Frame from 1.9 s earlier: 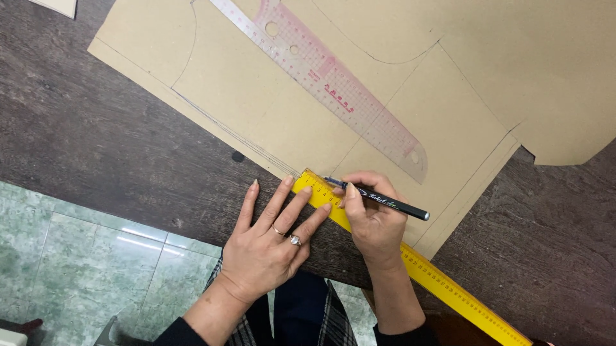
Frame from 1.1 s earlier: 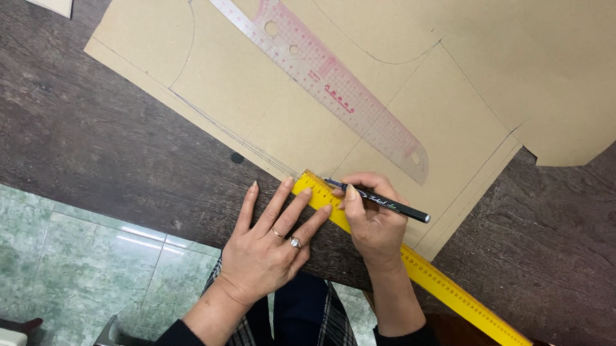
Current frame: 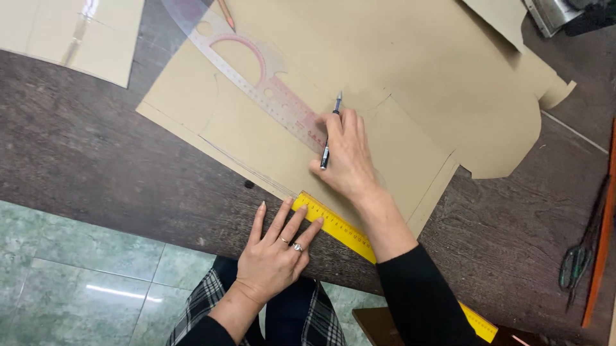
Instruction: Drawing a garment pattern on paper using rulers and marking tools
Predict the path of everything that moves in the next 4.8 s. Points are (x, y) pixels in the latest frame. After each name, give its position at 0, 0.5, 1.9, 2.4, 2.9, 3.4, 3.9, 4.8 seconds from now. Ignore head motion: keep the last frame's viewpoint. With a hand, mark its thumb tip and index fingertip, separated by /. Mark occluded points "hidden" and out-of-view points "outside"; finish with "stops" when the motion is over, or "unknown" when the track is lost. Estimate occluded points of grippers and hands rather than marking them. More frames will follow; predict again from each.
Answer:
yellow straight ruler: (371, 250) (385, 262) (388, 190) (358, 220) (350, 246) stops
black pen: (331, 132) (421, 165) (567, 237) (473, 150) (450, 135) (451, 131) stops
clear pink French curve ruler: (265, 85) (314, 111) (510, 133) (518, 130) stops
peach wooden pencil: (225, 12) (259, 45) (234, 98) stops
left hand: (306, 246)/(323, 220) (348, 261)/(355, 230) (311, 192)/(315, 173) (290, 288)/(280, 304) (360, 257)/(351, 241) (371, 248)/(374, 234) (370, 246)/(372, 232) (367, 242)/(374, 227)
right hand: (319, 160)/(321, 124) (404, 188)/(407, 151) (528, 238)/(555, 221) (449, 160)/(455, 141) (423, 156)/(432, 130) (422, 151)/(434, 125) (421, 155)/(434, 129) (421, 149)/(434, 123)

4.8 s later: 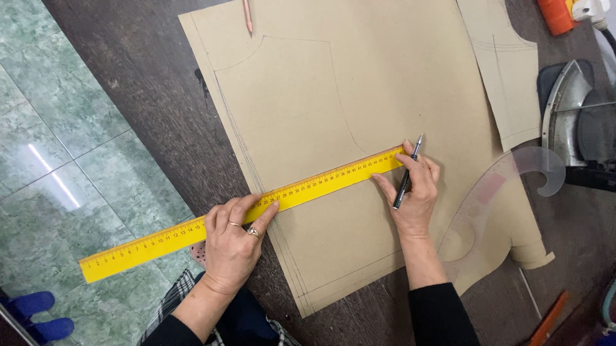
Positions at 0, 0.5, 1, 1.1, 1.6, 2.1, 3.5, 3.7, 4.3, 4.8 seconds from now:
black pen: (408, 172) (407, 172) (408, 172) (408, 171) (408, 172) (409, 172) (284, 185) (290, 185) (416, 140) (435, 133)
left hand: (263, 215)/(277, 202) (262, 215)/(276, 204) (265, 219)/(277, 204) (265, 219)/(277, 203) (266, 217)/(276, 203) (282, 241)/(281, 226) (326, 221)/(320, 203) (322, 222)/(316, 204) (313, 227)/(325, 202) (311, 229)/(326, 203)
right hand: (372, 174)/(397, 157) (372, 174)/(396, 158) (372, 174)/(396, 158) (372, 174)/(395, 158) (374, 173)/(396, 157) (374, 173)/(397, 159) (267, 196)/(261, 191) (272, 197)/(266, 190) (392, 150)/(388, 144) (411, 139)/(408, 137)

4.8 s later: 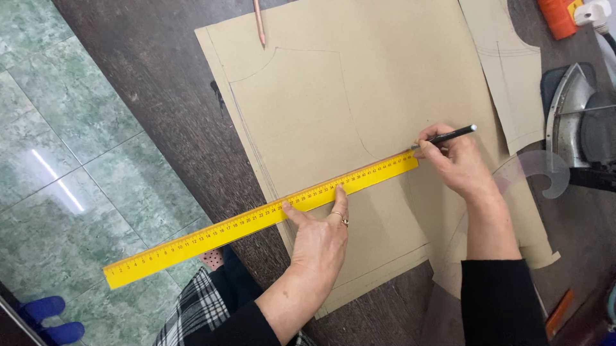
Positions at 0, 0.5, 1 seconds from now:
yellow straight ruler: (267, 215) (267, 216) (257, 193)
black pen: (444, 137) (426, 201) (395, 219)
left hand: (324, 232)/(337, 207) (309, 222)/(330, 203) (258, 196)/(278, 185)
right hand: (420, 143)/(417, 141) (410, 199)/(414, 220) (419, 233)/(414, 232)

